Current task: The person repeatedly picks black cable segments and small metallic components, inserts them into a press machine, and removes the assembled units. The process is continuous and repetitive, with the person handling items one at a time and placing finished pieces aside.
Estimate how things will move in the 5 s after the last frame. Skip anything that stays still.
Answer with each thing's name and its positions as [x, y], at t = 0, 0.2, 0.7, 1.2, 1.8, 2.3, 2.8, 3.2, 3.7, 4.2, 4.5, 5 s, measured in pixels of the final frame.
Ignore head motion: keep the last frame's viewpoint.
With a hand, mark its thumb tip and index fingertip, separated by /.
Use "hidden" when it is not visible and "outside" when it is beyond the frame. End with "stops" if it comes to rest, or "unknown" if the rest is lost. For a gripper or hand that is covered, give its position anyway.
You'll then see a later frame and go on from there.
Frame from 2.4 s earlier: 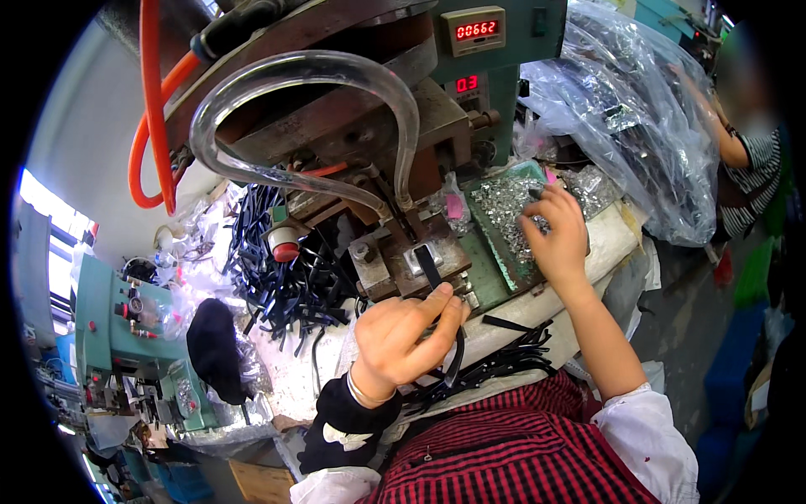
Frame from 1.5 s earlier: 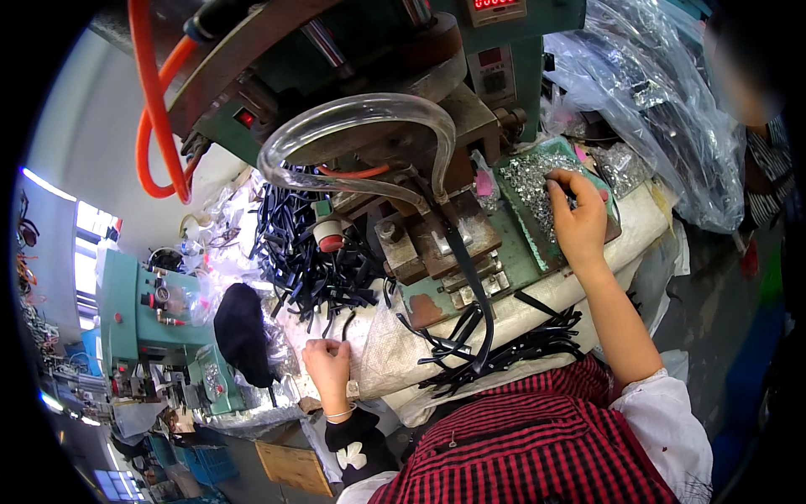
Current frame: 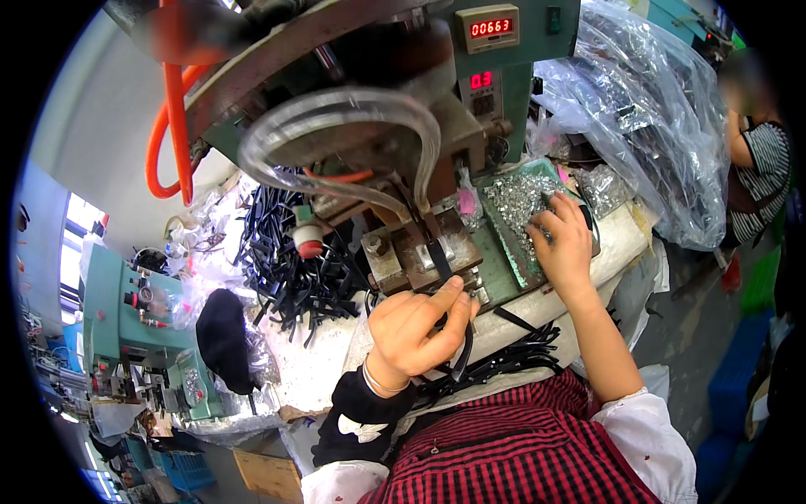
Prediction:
black plastic strip: hidden hidden hidden [307, 334] [259, 256] [462, 315] [458, 304] [458, 304] [458, 304] hidden hidden hidden
black plastic strip: hidden hidden hidden hidden hidden hidden hidden hidden [275, 315] [326, 349] [467, 310] [466, 315]
left hand: [467, 300]/[468, 301] [459, 328]/[467, 317] [323, 326]/[320, 315] [288, 302]/[284, 288] [301, 250]/[282, 240] [455, 292]/[462, 292] [410, 337]/[420, 326] [330, 292]/[325, 285] [284, 309]/[279, 307] [354, 320]/[335, 321] [469, 299]/[468, 297] [461, 307]/[461, 301]
right hand: [533, 231]/[539, 221] [539, 223]/[542, 218] [535, 208]/[534, 201] [521, 209]/[516, 196] [427, 251]/[439, 193] [536, 223]/[542, 211] [524, 217]/[526, 210] [514, 209]/[511, 200] [510, 240]/[507, 226] [441, 256]/[445, 209] [532, 233]/[538, 219] [536, 217]/[538, 207]

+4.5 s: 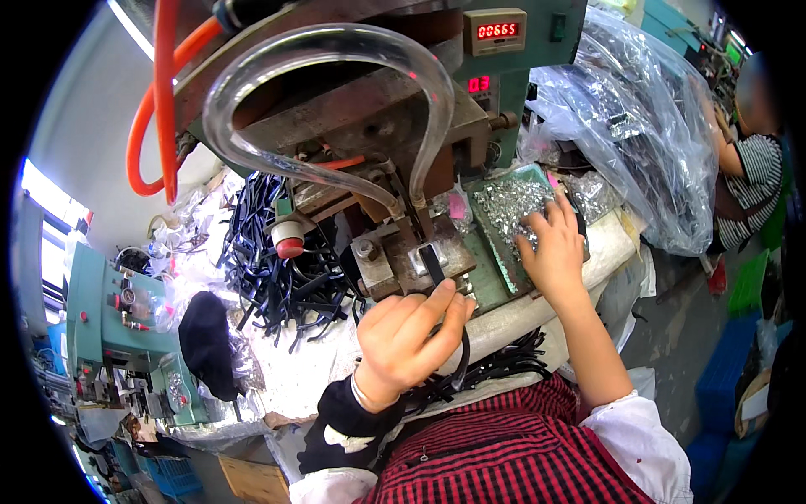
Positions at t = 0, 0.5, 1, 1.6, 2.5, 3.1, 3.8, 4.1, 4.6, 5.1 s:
black plastic strip: [456, 315] [455, 320] [418, 278] [444, 314] hidden hidden hidden hidden hidden hidden
black plastic strip: hidden hidden hidden [315, 318] [451, 314] [452, 311] [452, 311] [452, 311] hidden hidden
black plastic strip: hidden hidden hidden hidden hidden hidden [290, 297] [326, 310] [402, 334] [453, 320]
left hand: [459, 304]/[460, 302] [451, 312]/[452, 306] [490, 477]/[408, 289] [328, 317]/[320, 317] [441, 272]/[466, 305] [403, 346]/[406, 344] [292, 294]/[279, 273] [309, 296]/[317, 296] [417, 316]/[413, 311] [460, 304]/[461, 304]
right hand: [520, 237]/[526, 223] [525, 221]/[528, 211] [437, 314]/[439, 298] [489, 242]/[479, 230] [526, 230]/[531, 221] [535, 217]/[532, 207] [536, 244]/[534, 233] [440, 245]/[444, 227] [486, 257]/[477, 223] [541, 212]/[546, 210]

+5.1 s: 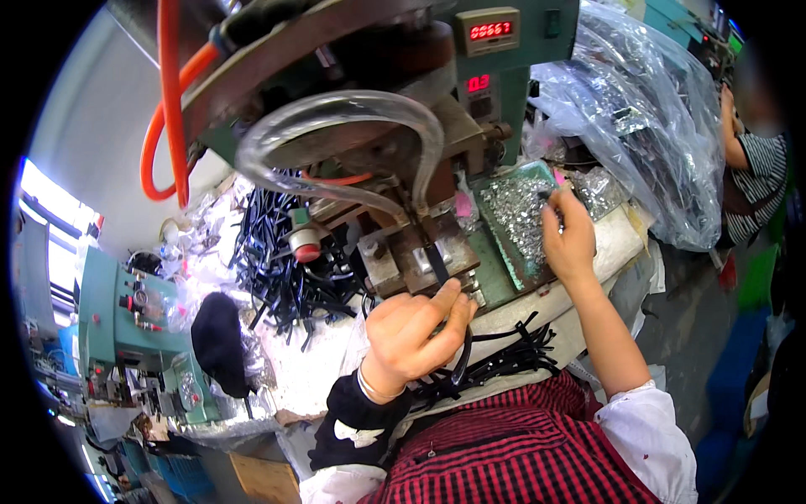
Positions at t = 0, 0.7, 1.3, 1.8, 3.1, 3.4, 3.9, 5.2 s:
black plastic strip: hidden hidden [298, 292] [237, 270] [455, 309] [452, 307] [469, 303] hidden
left hand: [467, 300]/[467, 300] [309, 312]/[310, 305] [311, 303]/[310, 296] [274, 254]/[273, 233] [449, 289]/[477, 305] [447, 283]/[475, 298] [326, 337]/[327, 336] [295, 317]/[321, 310]
right hand: [547, 207]/[552, 205] [530, 184]/[530, 180] [499, 210]/[507, 203] [431, 240]/[443, 220] [533, 230]/[539, 216] [537, 216]/[543, 211] [576, 208]/[572, 209] [430, 261]/[427, 243]

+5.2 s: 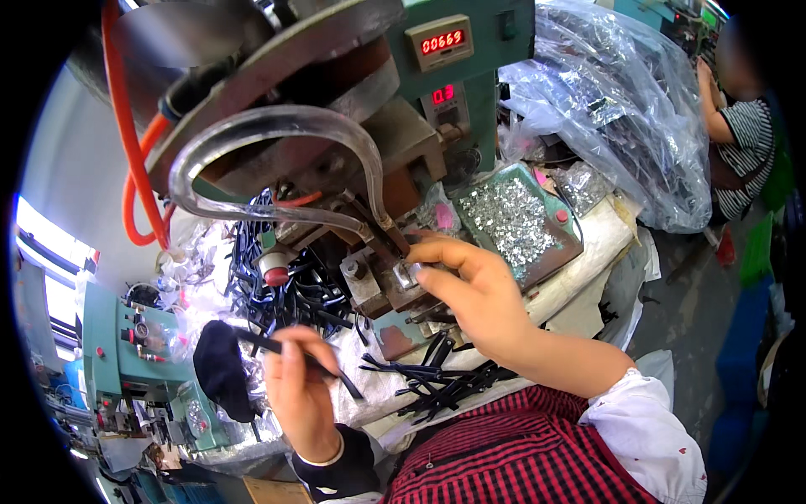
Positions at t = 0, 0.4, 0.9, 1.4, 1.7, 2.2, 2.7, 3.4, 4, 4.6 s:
black plastic strip: [302, 358] [443, 322] [442, 321] [453, 320] [453, 320] hidden hidden hidden hidden hidden
black plastic strip: hidden hidden hidden hidden hidden [278, 330] [289, 370] [247, 306] [423, 318] [448, 309]
left hand: [286, 342]/[310, 333] [430, 289]/[460, 309] [422, 317]/[449, 330] [323, 332]/[324, 318] [313, 322]/[317, 307] [284, 323]/[289, 307] [313, 351]/[293, 338] [272, 280]/[272, 272] [434, 330]/[434, 327] [444, 330]/[449, 320]
right hand: [412, 278]/[408, 260] [518, 225]/[524, 213] [476, 213]/[481, 209] [505, 203]/[507, 193] [544, 231]/[538, 219] [411, 262]/[419, 212] [416, 259]/[419, 226] [410, 260]/[408, 218] [508, 233]/[511, 209] [504, 223]/[500, 213]

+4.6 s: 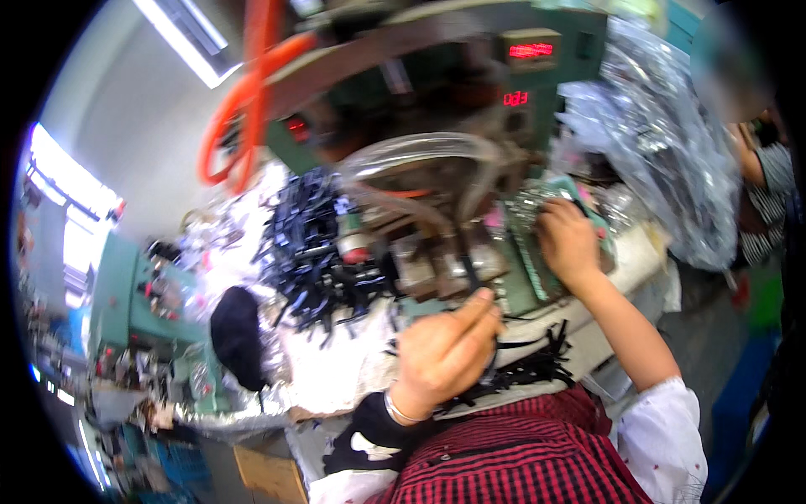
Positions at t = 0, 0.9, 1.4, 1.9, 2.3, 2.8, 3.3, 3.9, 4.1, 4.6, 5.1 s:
black plastic strip: hidden [323, 313] [329, 279] [390, 325] [486, 314] [487, 311] [487, 311] [487, 311] hidden hidden hidden
black plastic strip: hidden hidden hidden hidden hidden hidden [304, 280] [317, 308] [318, 269] [485, 318] [483, 304]
left hand: [484, 324]/[493, 314] [335, 305]/[326, 304] [332, 263]/[328, 254] [405, 319]/[391, 319] [495, 313]/[494, 312] [375, 346]/[371, 339] [320, 272]/[311, 272] [327, 296]/[331, 292] [346, 258]/[341, 253] [495, 312]/[493, 313] [407, 345]/[404, 338]
right hand: [546, 232]/[544, 221] [584, 256]/[584, 244] [478, 247]/[488, 210] [499, 288]/[482, 233] [562, 225]/[568, 219] [577, 229]/[576, 222] [577, 240]/[576, 234] [473, 247]/[478, 215] [467, 259]/[474, 218] [560, 232]/[566, 226] [572, 233]/[572, 223]

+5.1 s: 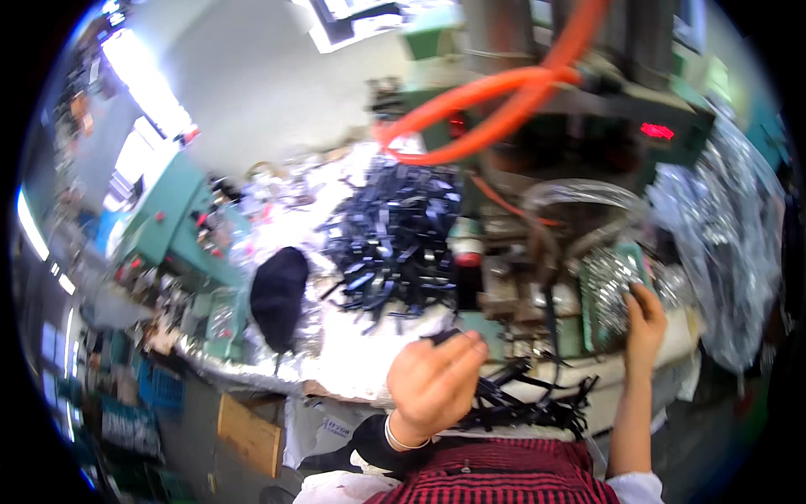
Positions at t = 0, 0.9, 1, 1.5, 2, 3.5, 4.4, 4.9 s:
black plastic strip: hidden [392, 272] [397, 268] [483, 306] [450, 247] [563, 341] [563, 341] hidden
black plastic strip: hidden hidden hidden hidden hidden hidden [413, 273] [439, 284]
left hand: [477, 350]/[483, 343] [410, 270]/[411, 271] [417, 269]/[421, 271] [492, 294]/[486, 289] [463, 237]/[465, 231] [399, 311]/[399, 303] [417, 268]/[420, 256] [471, 275]/[467, 263]
right hand: [630, 299]/[633, 290] [576, 293]/[581, 279] [566, 283]/[576, 266] [558, 307]/[571, 265] [552, 291]/[579, 264] [630, 284]/[635, 280] [572, 274]/[582, 257] [555, 306]/[568, 269]

